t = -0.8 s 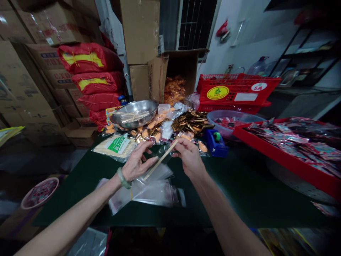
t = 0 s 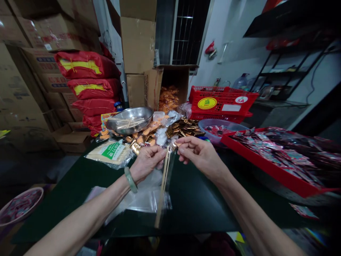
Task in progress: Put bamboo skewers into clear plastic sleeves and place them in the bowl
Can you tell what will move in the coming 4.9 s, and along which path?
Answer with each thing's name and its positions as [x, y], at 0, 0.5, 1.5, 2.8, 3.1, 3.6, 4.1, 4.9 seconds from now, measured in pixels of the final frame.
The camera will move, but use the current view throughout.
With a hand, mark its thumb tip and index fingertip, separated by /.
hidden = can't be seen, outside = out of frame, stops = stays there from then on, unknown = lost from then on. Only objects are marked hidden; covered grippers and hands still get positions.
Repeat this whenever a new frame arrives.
pair of bamboo skewers: [163, 187] [160, 200] [205, 213] [182, 217] [186, 234] [188, 242] [190, 198] [193, 234]
clear plastic sleeve: [163, 186] [160, 198] [197, 209] [178, 213] [185, 233] [186, 241] [187, 195] [185, 230]
left hand: [170, 151]/[165, 162] [182, 165]/[177, 174] [194, 173]/[191, 179] [193, 175]/[194, 175] [207, 195]/[213, 207] [202, 204]/[209, 217] [190, 164]/[191, 166] [192, 182]/[190, 177]
right hand: [177, 148]/[176, 143] [195, 162]/[187, 158] [197, 165]/[200, 173] [246, 212]/[240, 212] [217, 190]/[209, 186] [240, 199]/[232, 205] [285, 233]/[266, 217] [201, 189]/[201, 186]

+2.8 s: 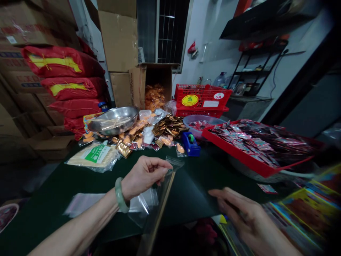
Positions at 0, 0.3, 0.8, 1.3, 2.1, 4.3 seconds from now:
pair of bamboo skewers: [160, 212] [163, 228] [166, 235] [167, 193] [169, 226] hidden
clear plastic sleeve: [157, 209] [162, 227] [164, 234] [164, 191] [162, 224] hidden
left hand: [170, 171]/[173, 170] [183, 188]/[189, 198] [179, 197]/[186, 208] [167, 160]/[169, 161] [168, 177]/[168, 173] unknown
right hand: [217, 197]/[212, 199] [190, 182]/[183, 178] [211, 187]/[205, 193] [247, 210]/[234, 199] [178, 182]/[177, 180] [161, 163]/[159, 162]

